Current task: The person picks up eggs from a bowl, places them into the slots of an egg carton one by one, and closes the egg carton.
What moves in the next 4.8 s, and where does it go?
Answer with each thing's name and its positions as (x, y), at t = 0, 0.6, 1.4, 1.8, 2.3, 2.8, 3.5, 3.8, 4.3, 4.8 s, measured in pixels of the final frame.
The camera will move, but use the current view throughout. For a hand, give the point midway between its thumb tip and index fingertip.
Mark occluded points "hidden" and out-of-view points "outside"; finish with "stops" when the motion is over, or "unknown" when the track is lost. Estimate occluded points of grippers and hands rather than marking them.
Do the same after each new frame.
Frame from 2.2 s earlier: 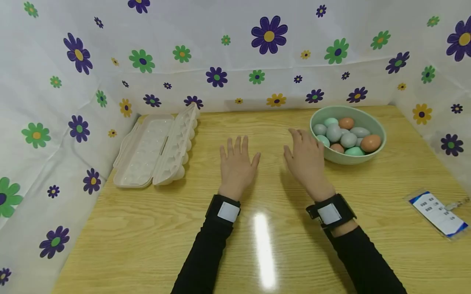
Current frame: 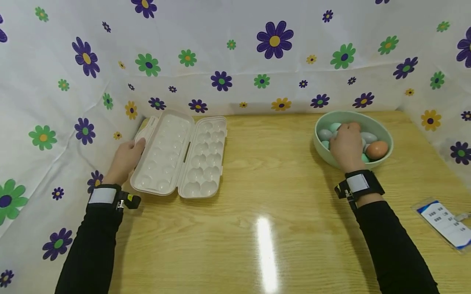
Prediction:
white plastic egg carton: (182, 156) (221, 178) (250, 192) (254, 193) stops
gray egg: hidden hidden (305, 128) (265, 144) (261, 150) stops
brown egg: (377, 149) (377, 149) (377, 149) (377, 149) (377, 149) (377, 149) (371, 153) (369, 152) (367, 152) (365, 151)
left hand: (144, 144) (179, 159) (207, 173) (210, 171) stops
right hand: (324, 136) (321, 133) (290, 128) (254, 144) (250, 150) (257, 147) (358, 146) (353, 150) (345, 155) (346, 151)

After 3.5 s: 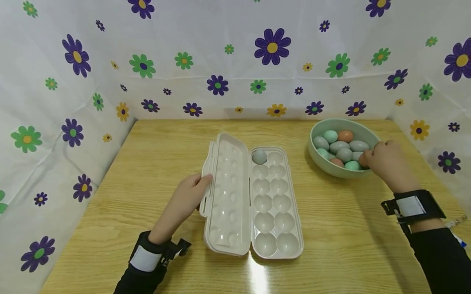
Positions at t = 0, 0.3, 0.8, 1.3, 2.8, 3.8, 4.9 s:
brown egg: (365, 160) (364, 160) (362, 159) (360, 159) (272, 155) (274, 157) (276, 157)
gray egg: (344, 154) (344, 154) (344, 154) (344, 154) (344, 154) (344, 154) (333, 151)
right hand: (352, 153) (347, 157) (339, 162) (341, 157) (262, 154) (263, 154) (320, 148)

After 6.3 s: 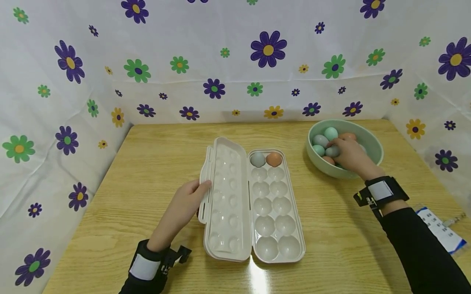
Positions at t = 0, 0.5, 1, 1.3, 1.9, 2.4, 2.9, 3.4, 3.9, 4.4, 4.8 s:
gray egg: (333, 151) (334, 149) (330, 143) (322, 141) (290, 150) (259, 166) (257, 172) stops
right hand: (317, 152) (319, 151) (317, 145) (310, 144) (276, 152) (249, 167) (246, 171) (247, 171) (259, 161) (302, 143) (318, 148)

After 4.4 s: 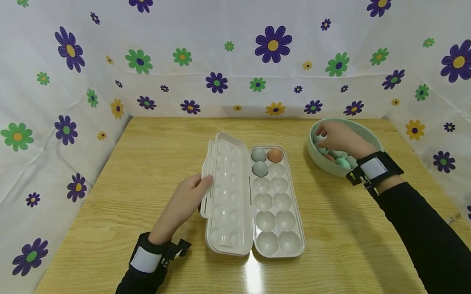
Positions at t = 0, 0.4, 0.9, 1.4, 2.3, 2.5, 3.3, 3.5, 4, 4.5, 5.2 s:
gray egg: (338, 153) (338, 153) (338, 152) (337, 149) (338, 147) (336, 144) (297, 149) (282, 157) (274, 168) stops
right hand: (304, 140) (319, 146) (321, 150) (322, 148) (323, 146) (321, 142) (283, 148) (271, 155) (262, 166) stops

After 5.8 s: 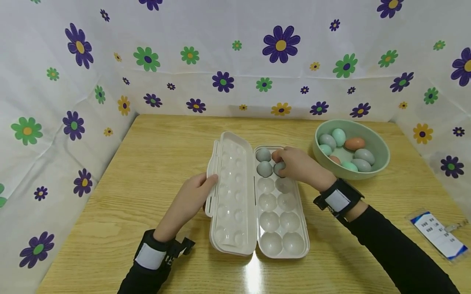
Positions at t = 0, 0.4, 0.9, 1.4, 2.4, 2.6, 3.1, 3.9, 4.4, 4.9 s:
gray egg: (364, 156) (364, 156) (362, 155) (360, 154) (352, 155) (353, 149) (326, 140) (267, 179) (265, 183) (265, 183)
right hand: (267, 166) (280, 157) (326, 142) (345, 150) (334, 153) (335, 150) (309, 142) (255, 179) stops

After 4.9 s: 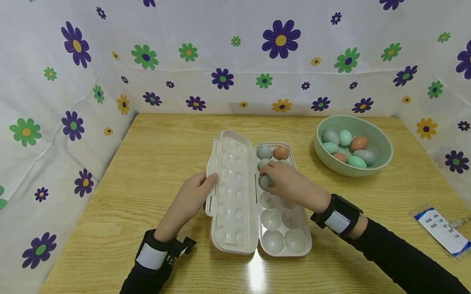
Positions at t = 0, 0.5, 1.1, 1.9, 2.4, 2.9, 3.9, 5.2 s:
gray egg: (364, 158) (364, 158) (364, 158) (361, 154) (361, 157) (367, 148) (303, 165) (286, 181)
right hand: (256, 180) (256, 181) (286, 156) (343, 151) (345, 154) (349, 149) (288, 164) (273, 179)

